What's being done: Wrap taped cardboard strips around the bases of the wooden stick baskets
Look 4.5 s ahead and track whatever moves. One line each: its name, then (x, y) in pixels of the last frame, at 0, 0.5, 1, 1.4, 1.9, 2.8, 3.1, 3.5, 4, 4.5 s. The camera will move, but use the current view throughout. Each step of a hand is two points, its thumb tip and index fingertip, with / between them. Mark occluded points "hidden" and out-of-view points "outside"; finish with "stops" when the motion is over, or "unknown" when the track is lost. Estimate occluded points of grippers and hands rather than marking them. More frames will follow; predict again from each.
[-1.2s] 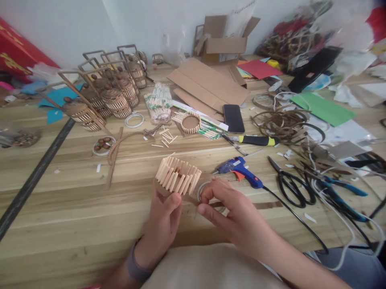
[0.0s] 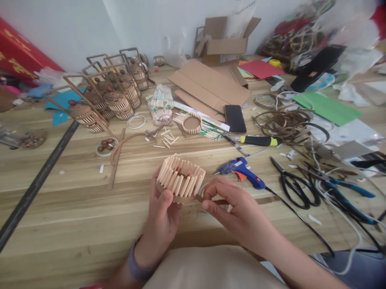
round wooden stick basket: (180, 180) (178, 178) (178, 179) (181, 181) (185, 181) (184, 195) (166, 182) (170, 178) (174, 179) (181, 182)
taped brown cardboard strip: (214, 203) (214, 225) (219, 202) (214, 193) (212, 196) (216, 198) (211, 190) (210, 198) (205, 208) (202, 195)
left hand: (170, 187)/(166, 164) (177, 186)/(162, 167) (169, 187)/(161, 165) (167, 190)/(163, 162) (189, 198)/(178, 165) (199, 210)/(162, 177) (178, 202)/(144, 166) (173, 193)/(160, 161) (167, 189)/(171, 168) (170, 190)/(176, 168)
right hand: (201, 198)/(209, 208) (208, 218)/(218, 233) (211, 198)/(218, 210) (203, 192)/(209, 201) (201, 194)/(205, 203) (202, 206)/(193, 212) (215, 196)/(207, 183) (215, 197)/(215, 199) (209, 205)/(212, 212) (204, 192)/(207, 198)

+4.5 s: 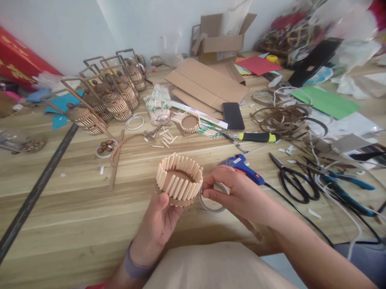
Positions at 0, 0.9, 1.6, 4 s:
round wooden stick basket: (179, 180) (181, 174) (171, 184) hidden
taped brown cardboard strip: (201, 193) (192, 189) (198, 195) (200, 190)
left hand: (168, 188)/(175, 167) (175, 180)/(170, 164) (185, 198)/(150, 167) unknown
right hand: (203, 189)/(206, 195) (197, 187)/(199, 192) (210, 211)/(197, 195) (208, 187)/(199, 192)

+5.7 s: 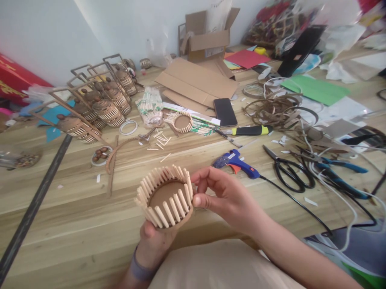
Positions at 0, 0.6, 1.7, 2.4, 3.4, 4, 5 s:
round wooden stick basket: (166, 197) (174, 187) (194, 207) (161, 195) (145, 156) stops
taped brown cardboard strip: (190, 214) (196, 202) hidden hidden hidden hidden hidden
left hand: (138, 224)/(169, 186) (167, 211)/(178, 171) (201, 247)/(176, 181) (174, 211)/(155, 178) (149, 164)/(141, 157) (146, 183)/(139, 168) (177, 205)/(175, 218)
right hand: (188, 198)/(188, 184) (185, 212)/(180, 188) (196, 260)/(185, 180) (207, 210)/(199, 199) (205, 192)/(200, 190) (264, 109)/(260, 115) (236, 190)/(242, 200)

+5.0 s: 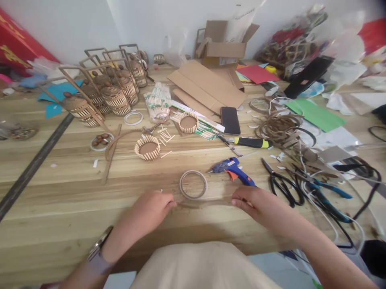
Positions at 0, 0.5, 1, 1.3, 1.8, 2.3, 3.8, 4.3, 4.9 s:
long brown cardboard strip: (205, 202) (213, 216) (222, 232) (203, 210) (206, 211) (210, 212) (197, 206) (196, 204) (185, 206)
right hand: (231, 195)/(235, 206) (112, 233)/(115, 220) (206, 220)/(192, 213) (225, 210)/(233, 226) unknown

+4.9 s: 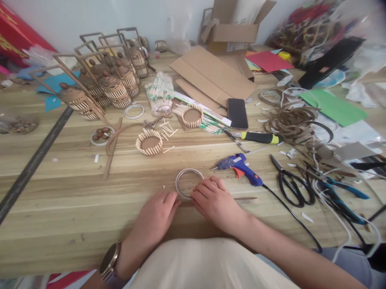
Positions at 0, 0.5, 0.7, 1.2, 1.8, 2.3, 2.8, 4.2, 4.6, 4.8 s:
long brown cardboard strip: (188, 203) (197, 202) stops
roll of white double-sided tape: (190, 184) (197, 184) (198, 184) (203, 182) (212, 219) (185, 215) (185, 215) stops
left hand: (176, 199)/(177, 203) (173, 204)/(174, 209) (170, 208)/(173, 212) (168, 211)/(173, 214) (166, 223)/(165, 227) (164, 227)/(167, 227) (162, 231)/(165, 229) (160, 231)/(162, 227) (159, 223)/(161, 221) (158, 222)/(161, 221)
right hand: (195, 195)/(196, 200) (190, 197)/(189, 202) (189, 196)/(190, 202) (195, 190)/(194, 198) (189, 209)/(192, 216) (164, 207)/(168, 213) (166, 206)/(171, 211) (163, 210)/(168, 211) (165, 202)/(170, 214) (166, 201)/(171, 215)

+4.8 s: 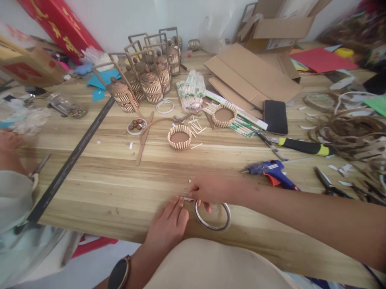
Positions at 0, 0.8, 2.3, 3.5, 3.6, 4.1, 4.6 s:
roll of white double-sided tape: (212, 214) (257, 214) (263, 222) (262, 220) (261, 220) (282, 221) (320, 231)
left hand: (182, 213)/(185, 213) (186, 211)/(188, 199) (186, 208)/(185, 199) (219, 207)/(222, 207) (222, 205)/(223, 206) (218, 206)/(222, 207) (218, 207)/(233, 202)
right hand: (194, 195)/(199, 209) (230, 199)/(233, 204) (236, 196)/(238, 202) (238, 198)/(239, 204) (238, 197)/(240, 205) (258, 200)/(264, 211) (285, 206)/(286, 213)

